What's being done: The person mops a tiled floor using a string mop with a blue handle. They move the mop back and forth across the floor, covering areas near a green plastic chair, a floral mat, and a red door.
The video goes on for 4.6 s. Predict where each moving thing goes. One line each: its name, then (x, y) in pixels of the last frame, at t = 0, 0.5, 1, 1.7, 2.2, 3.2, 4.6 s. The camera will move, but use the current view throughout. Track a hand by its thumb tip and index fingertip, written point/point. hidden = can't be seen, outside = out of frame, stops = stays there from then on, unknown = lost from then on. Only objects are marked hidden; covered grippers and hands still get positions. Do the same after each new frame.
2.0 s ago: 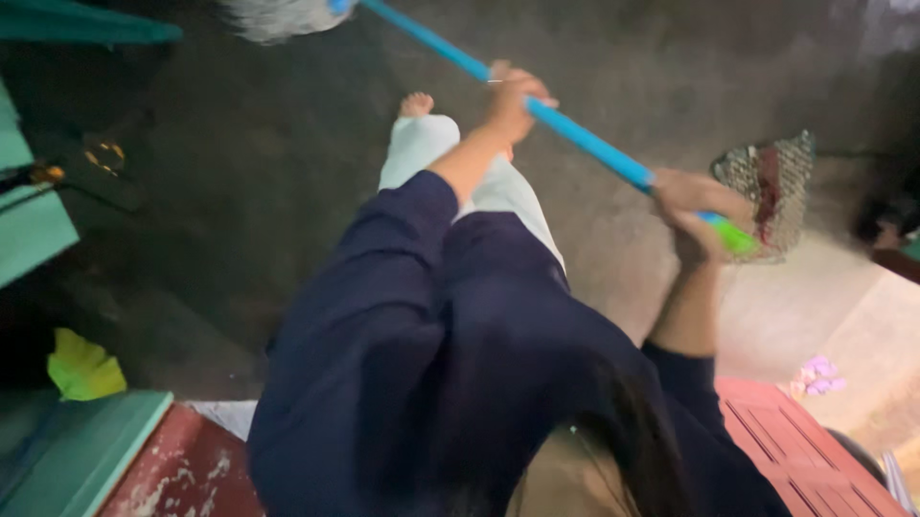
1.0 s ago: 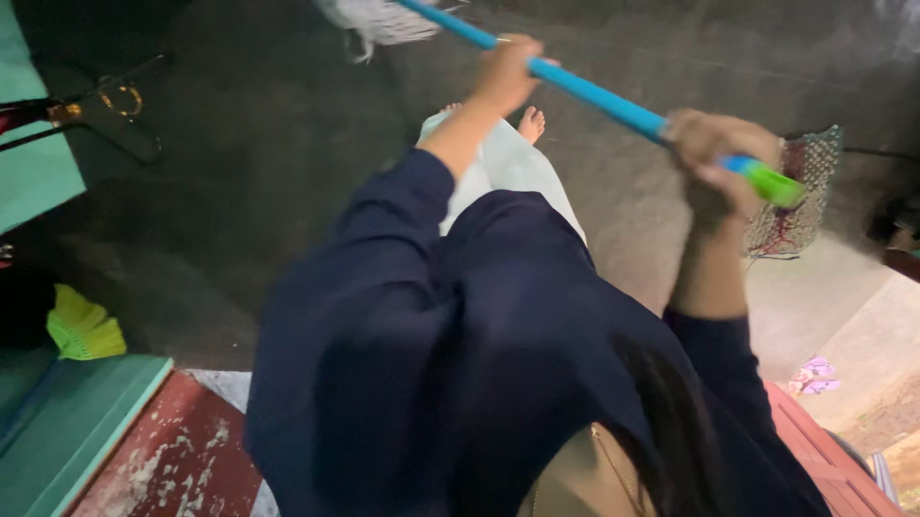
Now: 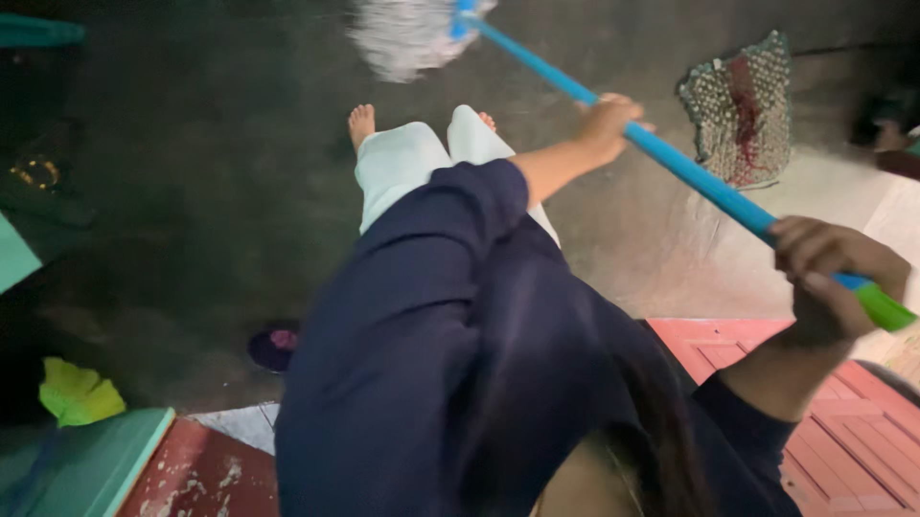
string mop with blue handle: (582, 95) (688, 118) (318, 118) (453, 121) (807, 180) (628, 76) outside
left hand: (645, 128)/(628, 125) (680, 128)/(686, 110) (346, 100)/(331, 108) (506, 125)/(494, 131) (765, 171)/(767, 162) (599, 87)/(580, 89) outside
right hand: (807, 279)/(804, 278) (875, 275)/(871, 279) (413, 188)/(424, 177) (638, 251)/(638, 244) outside (820, 152)/(807, 152) outside

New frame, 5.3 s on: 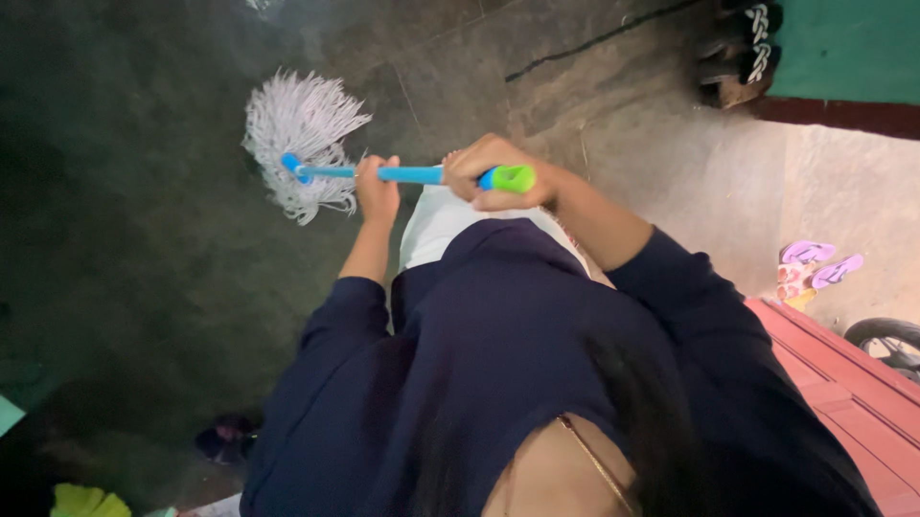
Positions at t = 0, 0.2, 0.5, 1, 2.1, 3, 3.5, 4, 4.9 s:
string mop with blue handle: (388, 174) (398, 179) (473, 145) (828, 103) (711, 37) (795, 160) (787, 237) (767, 185) (765, 167)
left hand: (399, 157)/(387, 168) (401, 164)/(391, 176) (510, 137)/(496, 146) (795, 100)/(779, 96) (688, 74)/(671, 79) (747, 204)/(742, 196) (735, 273)/(741, 269) (716, 182)/(719, 173) (730, 208)/(729, 205)
right hand: (484, 208)/(497, 193) (491, 215)/(504, 205) (671, 208)/(670, 201) outside outside (918, 346)/(904, 347) (891, 431)/(878, 426) (845, 318)/(830, 317) (911, 358)/(891, 356)

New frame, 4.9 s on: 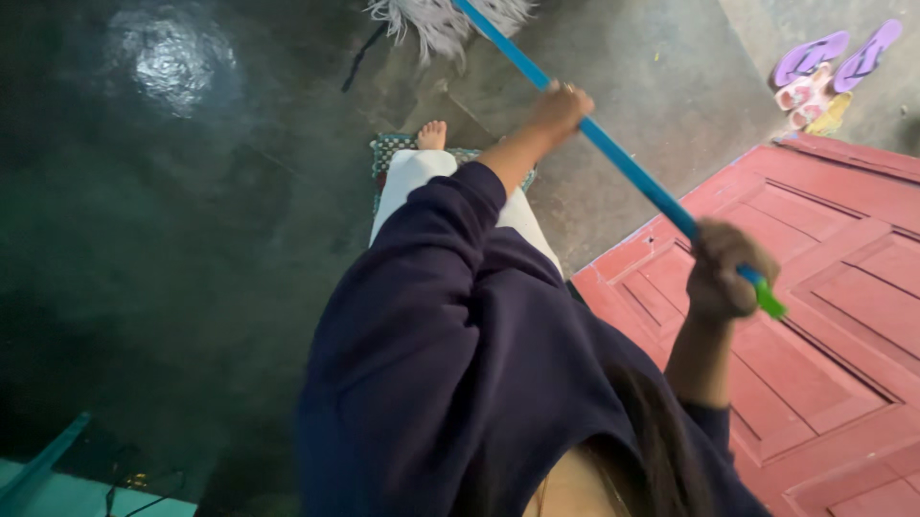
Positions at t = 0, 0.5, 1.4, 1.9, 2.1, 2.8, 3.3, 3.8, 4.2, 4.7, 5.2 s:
string mop with blue handle: (546, 86) (347, 106) (505, 174) (631, 164) (544, 196) (336, 348) (470, 247) (595, 222) (403, 326) (267, 424) (339, 303)
left hand: (583, 120)/(581, 118) (371, 87)/(359, 98) (512, 145)/(503, 151) (632, 138)/(628, 131) (558, 162)/(552, 158) (348, 297)/(342, 304) (527, 194)/(520, 197) (608, 186)/(603, 175) (423, 270)/(417, 273) (297, 349)/(290, 356) (394, 225)/(389, 226)
right hand: (725, 277)/(722, 272) (462, 164)/(468, 158) (668, 262)/(670, 250) (832, 304)/(827, 291) (728, 315)/(731, 303) (395, 407)/(397, 394) (672, 342)/(666, 327) (800, 354)/(800, 343) (510, 416)/(516, 394) (319, 458)/(319, 445) (447, 360)/(432, 348)

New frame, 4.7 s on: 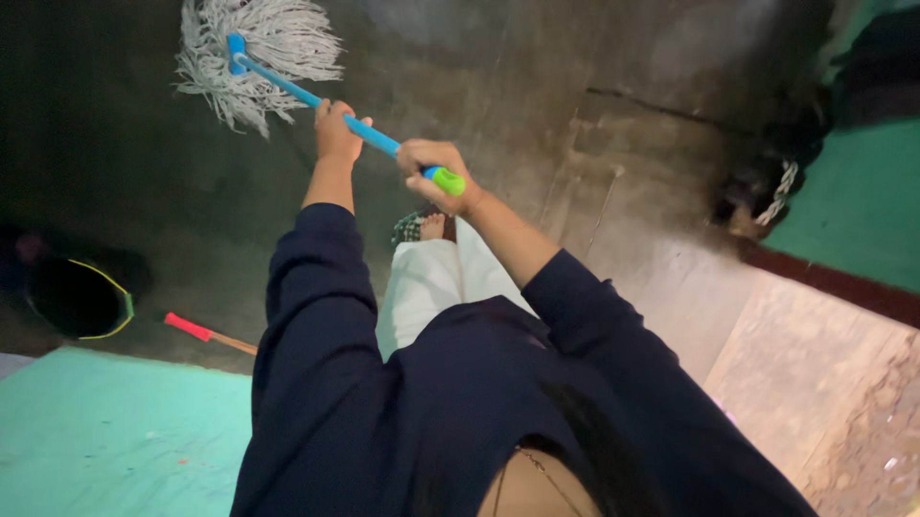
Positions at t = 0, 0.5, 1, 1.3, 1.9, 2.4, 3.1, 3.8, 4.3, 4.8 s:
string mop with blue handle: (319, 105) (556, 138) (471, 103) (227, 9) (248, 30) (465, 94) outside outside outside outside
left hand: (371, 118)/(357, 112) (616, 165)/(611, 161) (546, 143)/(542, 133) (319, 44)/(303, 25) (343, 46)/(340, 47) (565, 131)/(556, 122) (209, 0)/outside outside outside/(224, 0) outside
right hand: (415, 184)/(424, 176) (766, 248)/(754, 229) (666, 201)/(660, 202) (332, 52)/(344, 50) (361, 78)/(372, 70) (660, 173)/(660, 172) outside outside outside outside

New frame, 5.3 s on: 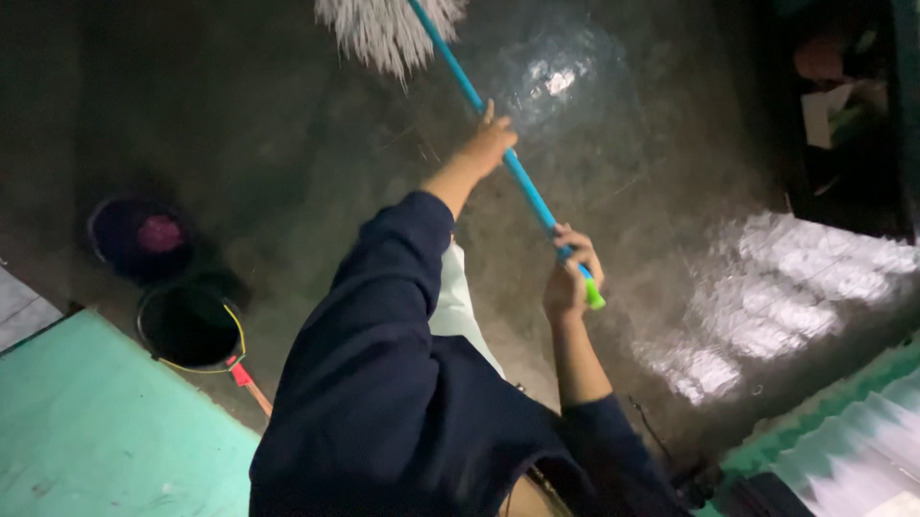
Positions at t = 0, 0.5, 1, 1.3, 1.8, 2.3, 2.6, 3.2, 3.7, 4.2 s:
string mop with blue handle: (479, 106) (474, 33) (449, 16) (437, 24) (446, 46) (467, 95) (516, 187) (396, 138) (436, 206) (394, 167)
left hand: (505, 157)/(510, 148) (487, 90)/(494, 76) outside (463, 55)/(450, 35) (449, 40)/(446, 13) (504, 154)/(493, 140) (542, 232)/(544, 220) (441, 179)/(443, 166) (486, 259)/(484, 252) (438, 223)/(441, 213)
right hand: (570, 266)/(565, 264) (559, 179)/(559, 181) (483, 75)/(486, 77) (511, 165)/(515, 163) (484, 136)/(490, 136) (541, 249)/(544, 249) (623, 351)/(625, 348) (502, 286)/(508, 282) (546, 394)/(552, 390) (484, 339)/(489, 336)

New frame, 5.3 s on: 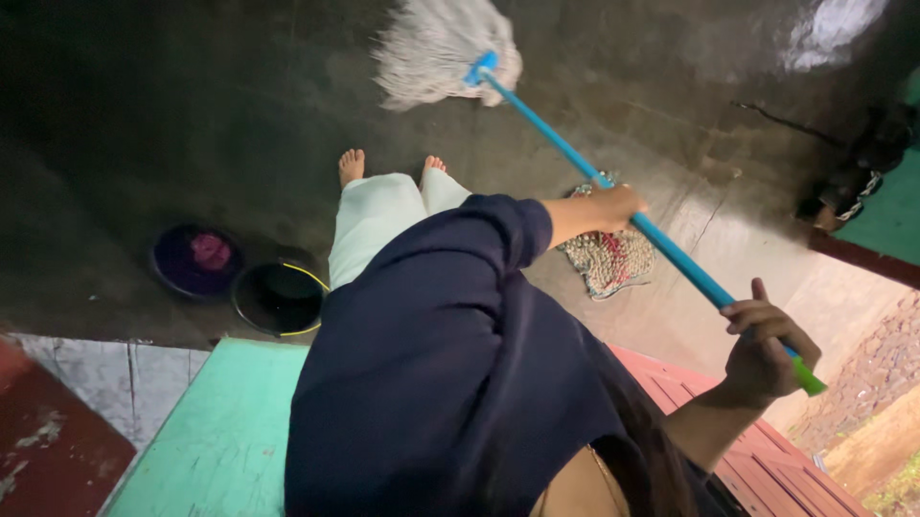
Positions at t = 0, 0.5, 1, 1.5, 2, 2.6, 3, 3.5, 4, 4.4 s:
string mop with blue handle: (595, 178) (481, 117) (191, 63) (204, 158) outside outside outside outside outside outside
left hand: (630, 228)/(630, 218) (547, 151)/(536, 147) (245, 45)/(231, 53) (304, 145)/(293, 150) (113, 112)/(101, 124) outside outside outside outside outside
right hand: (765, 340)/(747, 339) (661, 248)/(660, 244) (240, 132)/(266, 127) (307, 242)/(331, 232) (16, 206)/(41, 193) outside outside outside outside outside

